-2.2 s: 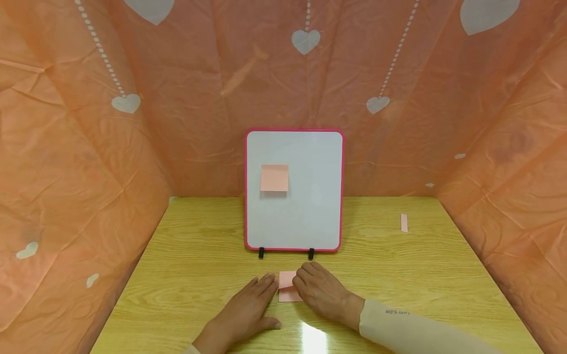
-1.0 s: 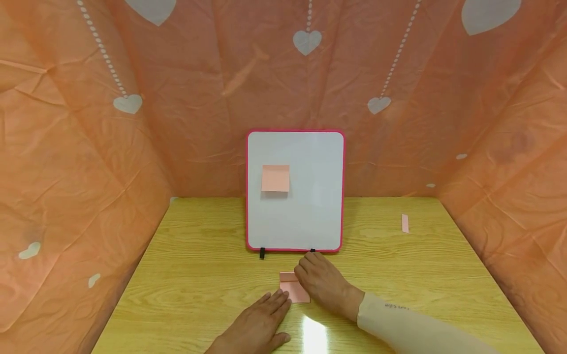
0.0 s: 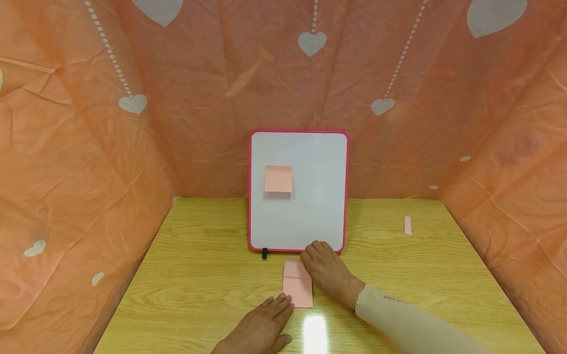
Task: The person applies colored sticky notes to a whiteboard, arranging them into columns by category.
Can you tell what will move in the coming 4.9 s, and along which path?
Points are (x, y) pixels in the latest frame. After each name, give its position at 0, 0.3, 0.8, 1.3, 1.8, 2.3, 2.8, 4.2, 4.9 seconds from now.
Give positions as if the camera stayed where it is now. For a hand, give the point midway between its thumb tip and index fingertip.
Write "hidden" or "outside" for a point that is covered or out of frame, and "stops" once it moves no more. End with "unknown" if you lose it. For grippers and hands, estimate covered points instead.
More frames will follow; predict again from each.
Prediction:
pink square sticky note: (297, 268) (297, 264) (301, 245) (298, 217) (279, 210) (274, 209) (273, 209) (275, 214) (274, 215)
right hand: (307, 261) (307, 258) (310, 248) (306, 223) (288, 217) (280, 215) (280, 215) (279, 223) (278, 220)

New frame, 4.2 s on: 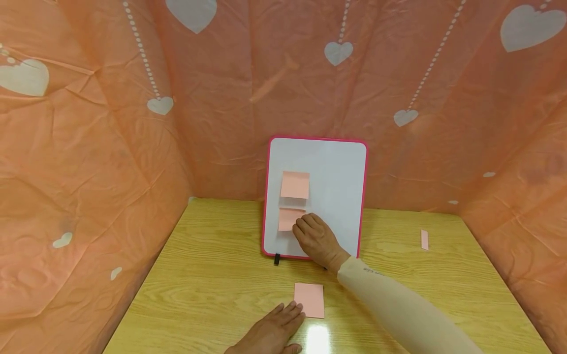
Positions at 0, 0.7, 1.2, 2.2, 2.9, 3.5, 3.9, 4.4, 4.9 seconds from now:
left hand: (301, 330) (300, 330) (301, 330) (289, 271) (294, 228) (276, 226) (276, 226) (287, 225) (280, 235)

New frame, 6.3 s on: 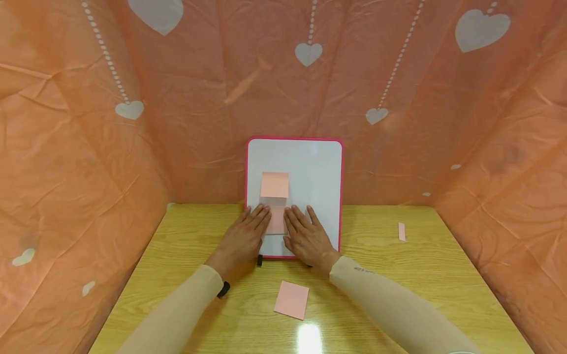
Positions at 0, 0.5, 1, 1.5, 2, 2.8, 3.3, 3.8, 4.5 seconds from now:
left hand: (263, 225) (260, 226) (258, 230) (258, 239) (256, 248) (284, 293) (298, 312) (300, 318) (293, 318)

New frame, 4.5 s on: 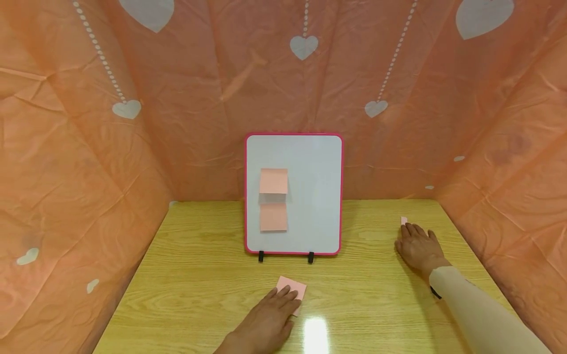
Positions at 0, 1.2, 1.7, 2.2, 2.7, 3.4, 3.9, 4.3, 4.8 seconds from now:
pink square sticky note pad: (289, 294) (268, 294) (262, 293) (256, 294) (249, 293) stops
narrow pink sticky note pad: (405, 225) (384, 241) (368, 251) (354, 260) (336, 272) (317, 280) (309, 286) stops
left hand: (294, 313) (272, 311) (265, 306) (258, 304) (255, 305) (251, 304) (254, 304) (285, 307) (304, 302)
right hand: (396, 235) (378, 258) (364, 269) (352, 280) (336, 292) (316, 302) (308, 307) (313, 300) (313, 297)

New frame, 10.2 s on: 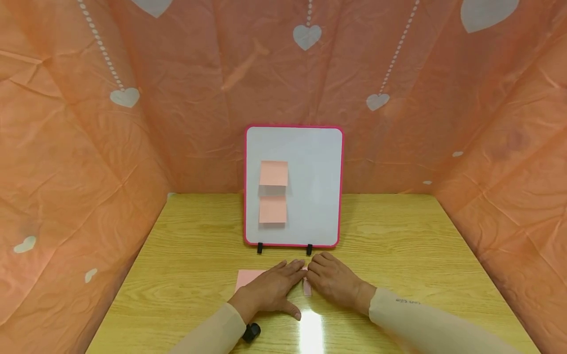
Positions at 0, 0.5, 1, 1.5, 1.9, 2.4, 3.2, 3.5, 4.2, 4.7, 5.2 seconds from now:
narrow pink sticky note: (306, 270) (306, 272) (304, 272) (305, 271) (306, 267) (307, 249) (321, 177) (320, 172) (318, 171) stops
left hand: (303, 293) (293, 297) (307, 309) (306, 315) (305, 317) (304, 316) stops
right hand: (304, 278) (308, 277) (307, 278) (307, 268) (307, 260) (309, 251) (323, 179) (321, 172) (319, 169) (317, 176) (316, 183)

